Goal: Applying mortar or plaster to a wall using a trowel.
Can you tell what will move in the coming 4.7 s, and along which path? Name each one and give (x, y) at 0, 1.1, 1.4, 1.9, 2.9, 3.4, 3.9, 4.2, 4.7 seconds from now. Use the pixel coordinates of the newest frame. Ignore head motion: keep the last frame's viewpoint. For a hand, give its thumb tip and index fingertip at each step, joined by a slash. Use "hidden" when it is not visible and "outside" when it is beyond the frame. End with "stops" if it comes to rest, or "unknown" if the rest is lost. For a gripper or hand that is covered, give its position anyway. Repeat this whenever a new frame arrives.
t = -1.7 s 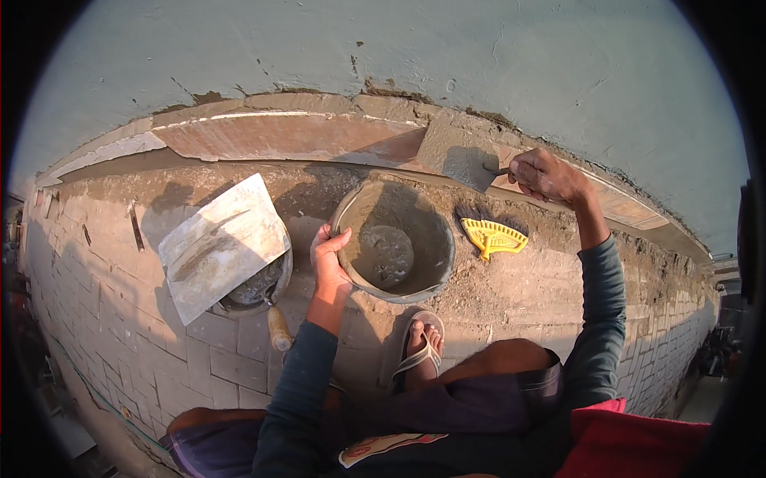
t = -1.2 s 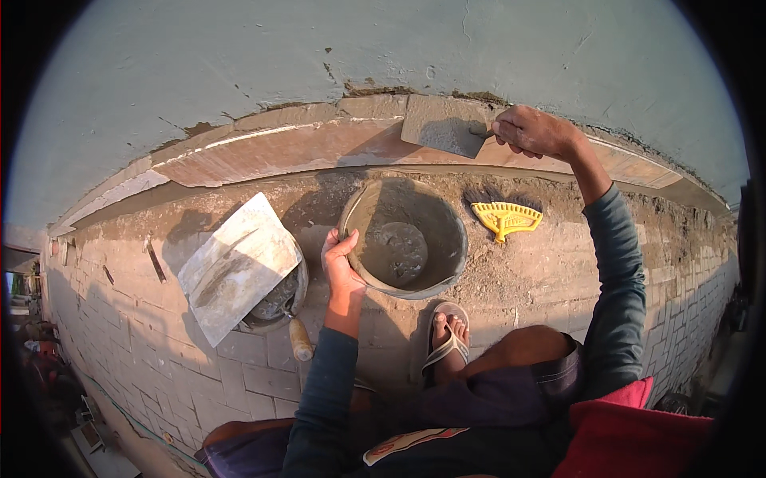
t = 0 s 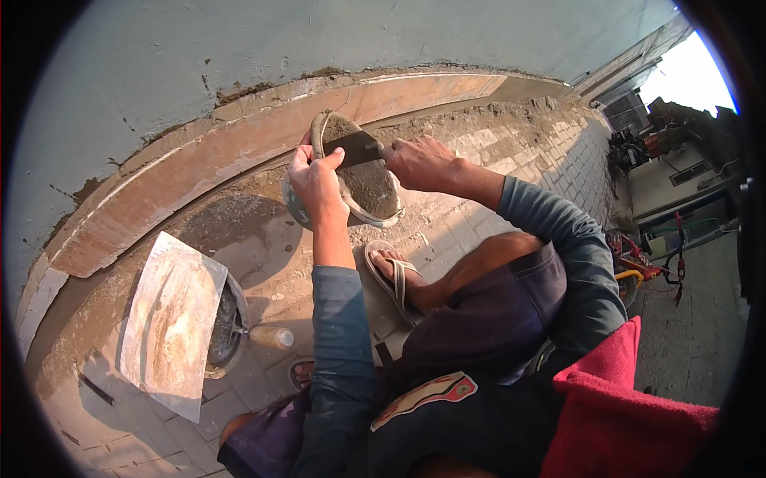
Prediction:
gray mortar bucket: (343, 177) (411, 154) (401, 154) (394, 158) (411, 175) (410, 175) (411, 174) (413, 173) (404, 153)
square-bladed trowel: (358, 148) (413, 169) (404, 158) (408, 76) (409, 59) (411, 64) (423, 60) (437, 60) (444, 88)
left hand: (339, 146)/(323, 131) (393, 149)/(381, 137) (372, 154)/(362, 149) (361, 169)/(352, 165) (384, 174)/(372, 159) (382, 173)/(372, 160) (381, 170)/(372, 162) (383, 168)/(374, 163) (371, 139)/(360, 130)
right hand: (402, 166)/(404, 165) (444, 166)/(454, 173) (431, 147)/(439, 151) (450, 75)/(452, 84) (441, 67)/(438, 59) (443, 79)/(442, 72) (451, 75)/(450, 68) (460, 89)/(461, 83) (461, 120)/(457, 126)

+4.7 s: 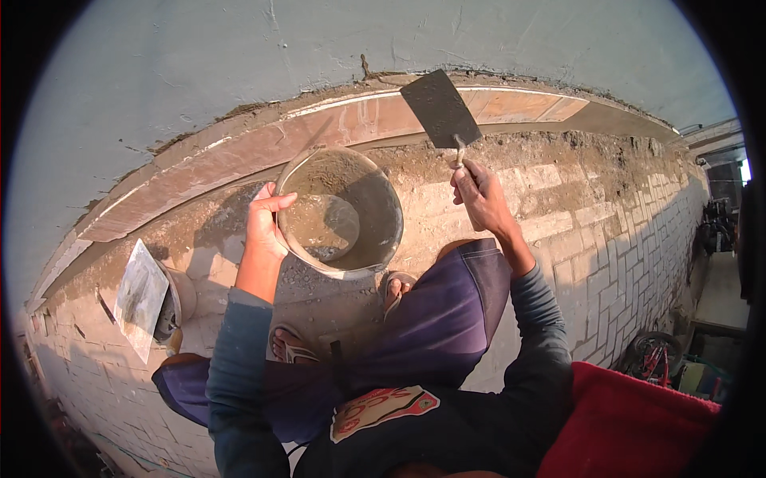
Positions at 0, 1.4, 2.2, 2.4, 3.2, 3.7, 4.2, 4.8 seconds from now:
gray mortar bucket: (339, 213) (185, 250) (179, 254) (180, 256) (193, 249) (196, 245) (200, 246) (211, 240)
square-bladed trowel: (443, 114) (380, 117) (299, 134) (303, 125) (289, 136) (286, 148) (319, 130) (306, 135)
left hand: (290, 195)/(282, 181) (159, 236)/(152, 234) (155, 243)/(148, 227) (156, 242)/(148, 231) (167, 234)/(158, 221) (170, 228)/(161, 219) (173, 226)/(163, 218) (183, 222)/(175, 209)
right hand: (456, 169)/(454, 174) (380, 128)/(372, 134) (301, 153)/(296, 167) (299, 163)/(298, 176) (317, 154)/(324, 172) (295, 161)/(297, 181) (322, 160)/(321, 177) (318, 158)/(314, 175)

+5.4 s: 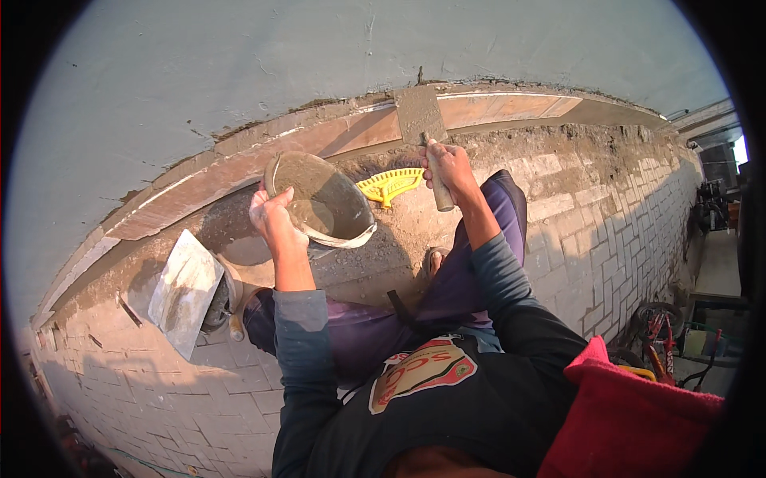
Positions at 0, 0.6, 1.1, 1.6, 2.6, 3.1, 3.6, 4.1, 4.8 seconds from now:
gray mortar bucket: (318, 201) (357, 189) (375, 190) (400, 187) (454, 167) (433, 180) (408, 208) (413, 207) (405, 210)
square-bladed trowel: (421, 119) (391, 124) (381, 165) (401, 168) (467, 157) (481, 75) (488, 70) (456, 71) (442, 77)
left hand: (290, 184)/(277, 173) (329, 170)/(318, 153) (349, 167)/(342, 156) (382, 172)/(372, 149) (419, 160)/(407, 154) (396, 185)/(385, 174) (373, 215)/(363, 203) (379, 215)/(369, 202) (373, 219)/(361, 207)
right hand: (433, 137)/(424, 149) (411, 140)/(405, 155) (412, 185)/(423, 185) (430, 177)/(437, 181) (502, 157)/(508, 175) (513, 88)/(513, 83) (515, 95)/(515, 87) (488, 95)/(488, 87) (471, 110)/(472, 103)

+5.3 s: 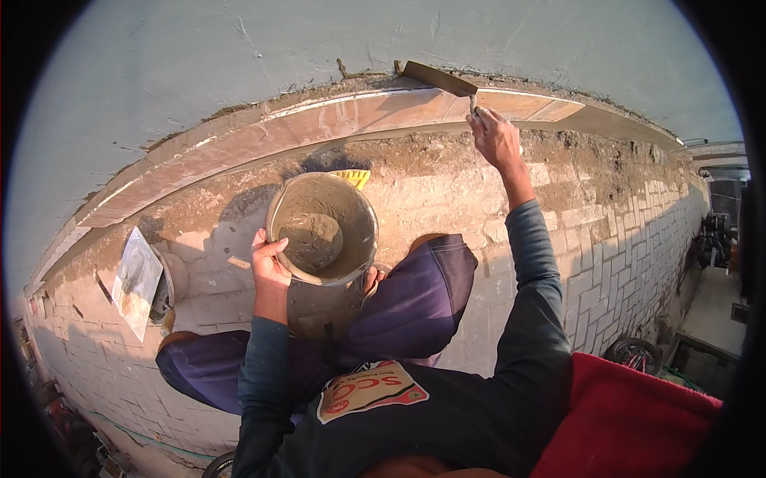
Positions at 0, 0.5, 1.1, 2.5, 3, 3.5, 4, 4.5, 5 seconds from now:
square-bladed trowel: (444, 81) (462, 84) (491, 80) (495, 79) (506, 76) (525, 84) (515, 78) (518, 85) (529, 83)
left hand: (284, 238)/(272, 226) (291, 242)/(278, 228) stops
right hand: (472, 114)/(478, 107) (490, 113)/(495, 105) (517, 107)/(522, 101) (527, 104)/(529, 99) (533, 105)/(537, 102) (546, 110)/(550, 108) (540, 109)/(542, 106) (540, 117)/(543, 114) (544, 117)/(548, 114)

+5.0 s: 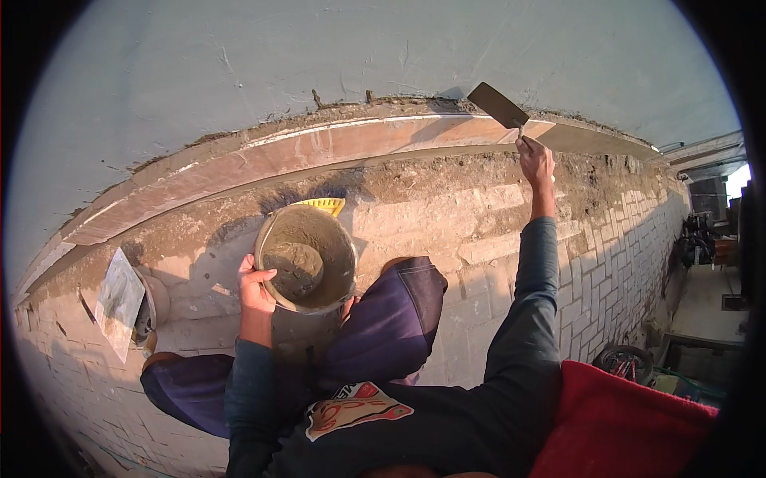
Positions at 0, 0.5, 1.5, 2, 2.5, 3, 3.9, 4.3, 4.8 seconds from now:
gray mortar bucket: (305, 258) (306, 257) (303, 253) (317, 252) (334, 240) (347, 243) (453, 202) (466, 191) (479, 196)
square-bladed trowel: (500, 106) (406, 85) (345, 85) (344, 129) (435, 132) (408, 129) (508, 129) (482, 155) (465, 212)
left hand: (273, 270)/(260, 255) (273, 269)/(261, 251) (269, 263)/(259, 238) (281, 258)/(269, 239) (313, 240)/(308, 211) (356, 251)/(355, 210) (432, 201)/(423, 186) (448, 186)/(437, 167) (470, 199)/(459, 163)
right hand: (514, 138)/(519, 135) (436, 117)/(442, 110) (382, 112)/(385, 107) (371, 123)/(384, 127) (473, 131)/(481, 146) (449, 125)/(459, 138) (538, 128)/(542, 142) (520, 166)/(520, 162) (479, 209)/(478, 213)

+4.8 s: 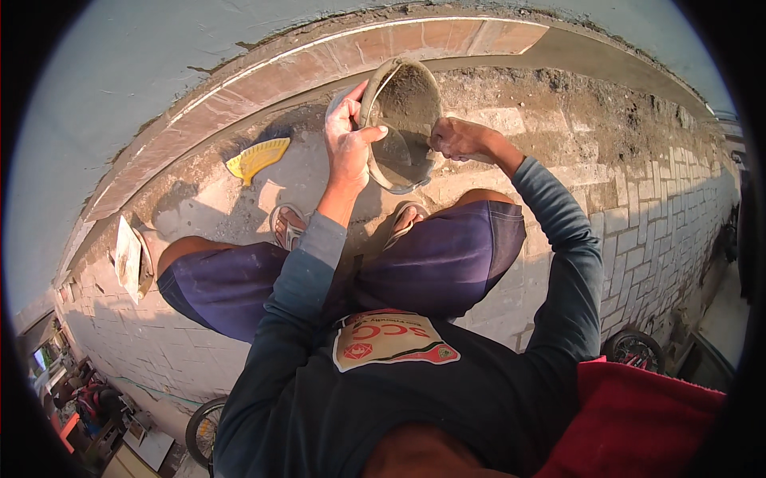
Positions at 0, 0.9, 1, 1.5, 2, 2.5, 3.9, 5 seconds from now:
gray mortar bucket: (399, 125) (371, 124) (371, 122) (373, 141) (372, 153) (371, 155) (375, 154) (402, 138)
square-bladed trowel: (415, 143) (391, 80) (396, 38) outside (395, 17) (444, 1) (475, 2) (430, 111)
left hand: (379, 131)/(369, 87) (331, 134)/(319, 112) (329, 136)/(316, 116) (335, 151)/(327, 125) (335, 161)/(327, 140) (332, 163)/(324, 146) (332, 162)/(324, 146) (371, 134)/(361, 116)
right hand: (431, 139)/(436, 144) (448, 79)/(465, 100) (459, 50)/(475, 68) (453, 15)/(457, 4) (443, 37)/(449, 25) (485, 25)/(488, 15) (513, 29)/(517, 18) (469, 118)/(476, 115)

